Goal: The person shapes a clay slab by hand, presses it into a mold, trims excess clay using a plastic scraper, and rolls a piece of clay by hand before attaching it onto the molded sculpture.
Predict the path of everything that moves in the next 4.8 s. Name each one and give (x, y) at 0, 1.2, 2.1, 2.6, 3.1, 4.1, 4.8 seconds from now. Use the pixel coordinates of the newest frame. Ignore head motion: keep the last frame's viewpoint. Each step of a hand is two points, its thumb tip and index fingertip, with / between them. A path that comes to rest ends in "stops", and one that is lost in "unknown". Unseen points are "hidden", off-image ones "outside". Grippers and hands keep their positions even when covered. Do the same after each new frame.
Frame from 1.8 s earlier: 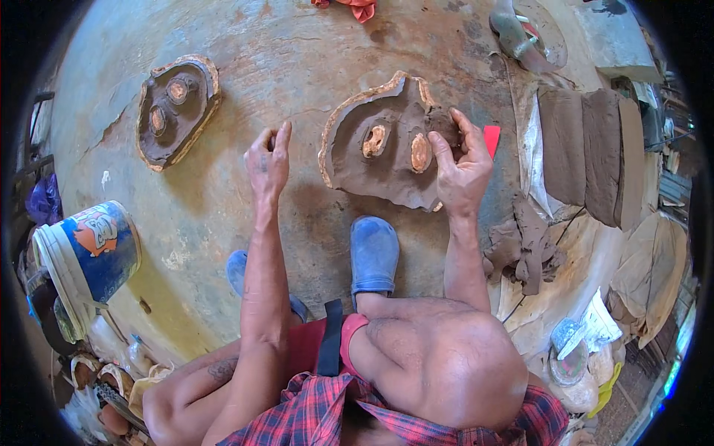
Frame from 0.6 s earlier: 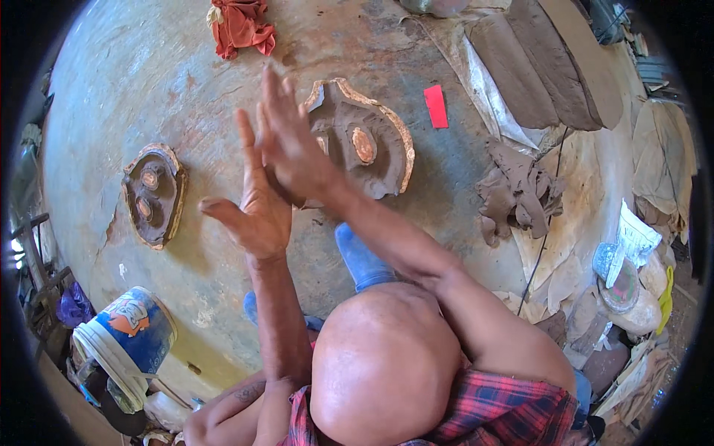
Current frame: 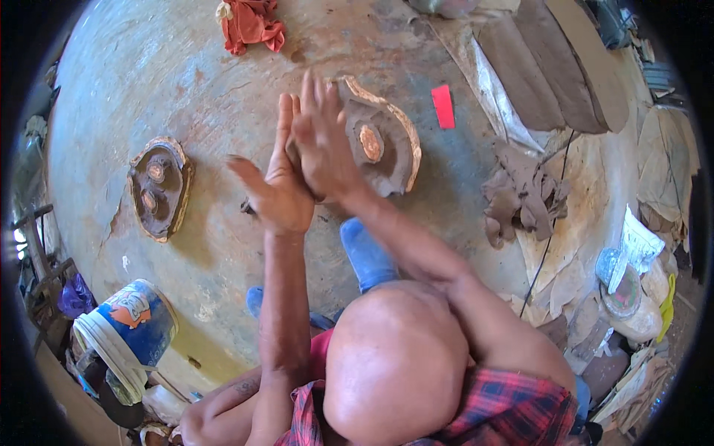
hand-rolled piece of brown clay: (297, 159) hidden hidden (313, 165) (354, 173) (351, 162) (346, 145)
left hand: (208, 172)/(280, 101) (238, 159)/(273, 107) (240, 159)/(285, 100) (252, 145)/(283, 106) (346, 169)/(335, 158) (342, 161)/(334, 149) (340, 144)/(336, 131)
right hand: (247, 183)/(274, 96) (241, 171)/(265, 88) (248, 162)/(272, 79) (336, 117)/(350, 82) (383, 180)/(384, 167) (377, 173)/(378, 139) (363, 166)/(365, 111)

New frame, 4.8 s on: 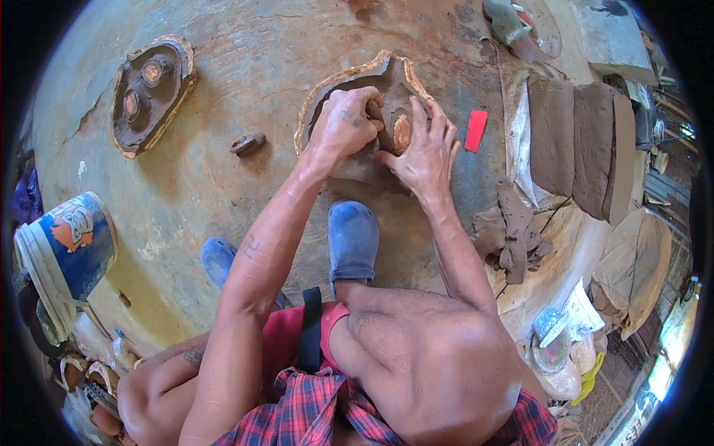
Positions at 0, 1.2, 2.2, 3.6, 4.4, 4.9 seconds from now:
hand-rolled piece of brown clay: (382, 127) (385, 117) (391, 104) (401, 101) (412, 107) (422, 113)
left hand: (377, 123)/(378, 109) (364, 129)/(356, 77) (393, 171)/(373, 113) (384, 139)/(377, 84) (377, 117)/(408, 80) (387, 119)/(425, 90)
right hand: (386, 154)/(417, 103) (384, 107)/(380, 73) (383, 98)/(391, 75) (411, 109)/(410, 91) (418, 118)/(417, 109) (424, 124)/(422, 119)

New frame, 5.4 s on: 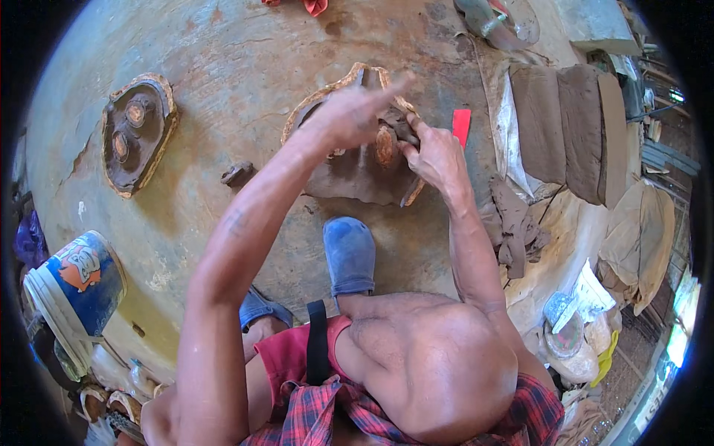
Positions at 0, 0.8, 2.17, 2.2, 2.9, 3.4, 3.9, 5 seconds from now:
left hand: (357, 114)/(399, 75) (291, 114)/(301, 104) (280, 141)/(283, 128) stops
right hand: (402, 142)/(406, 122) (406, 153)/(401, 124) (395, 159)/(402, 141) (393, 159)/(401, 140) (360, 174)/(364, 172) (403, 135)/(373, 102) (419, 164)/(395, 119) (374, 210)/(402, 162)

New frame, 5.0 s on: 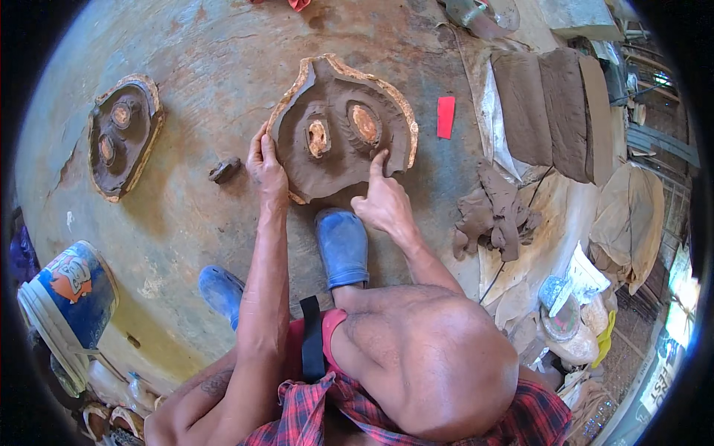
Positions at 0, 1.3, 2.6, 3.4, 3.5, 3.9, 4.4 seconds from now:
left hand: (265, 134)/(268, 121) (265, 135)/(267, 123) (279, 115)/(284, 106) (278, 113)/(282, 104) (276, 116)/(280, 107) stops
right hand: (365, 200)/(389, 151) (393, 131)/(419, 112) (382, 172)/(354, 134) (360, 162)/(403, 104) (360, 167)/(406, 107) (360, 176)/(402, 105) (347, 173)/(393, 105)

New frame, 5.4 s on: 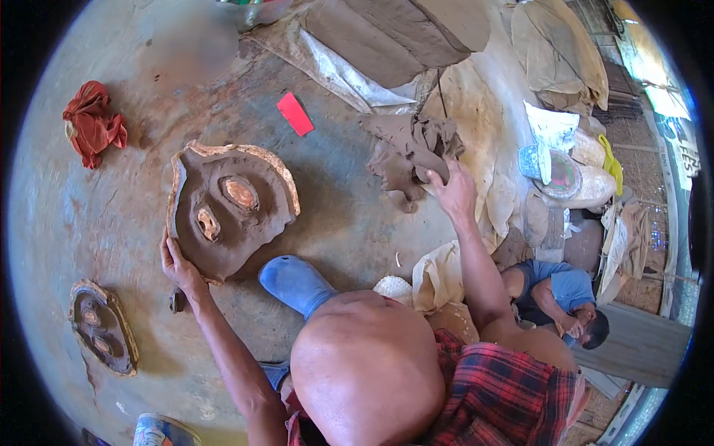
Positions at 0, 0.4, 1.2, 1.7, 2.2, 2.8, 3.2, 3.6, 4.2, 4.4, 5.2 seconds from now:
small bit of brown clay: hidden (454, 147) (423, 133) (282, 204) (284, 202) hidden hidden hidden hidden hidden hidden
right hand: (433, 170)/(448, 155) (451, 151)/(464, 134) (403, 140)/(415, 131) (279, 217)/(288, 204) (279, 207)/(293, 177) (277, 190)/(291, 161) (274, 182)/(285, 156) (270, 180)/(277, 153) (253, 172)/(269, 153) (249, 169)/(271, 156) (234, 166)/(265, 151)

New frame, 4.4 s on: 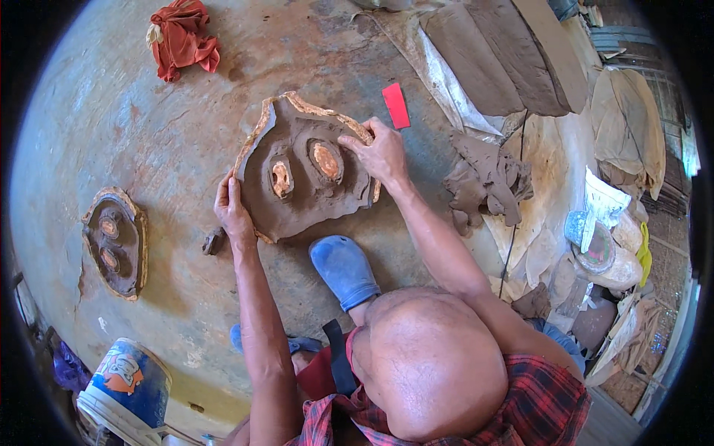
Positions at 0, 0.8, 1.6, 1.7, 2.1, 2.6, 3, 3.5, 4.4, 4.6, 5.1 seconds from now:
right hand: (338, 140)/(361, 135) (322, 131)/(356, 128) (300, 128)/(337, 115) (297, 128)/(335, 113) (319, 131)/(351, 121) (340, 137)/(368, 129) (343, 128)/(355, 98) (390, 168)/(354, 148) (363, 228)/(361, 177) (360, 227)/(367, 173) (355, 214)/(359, 164)

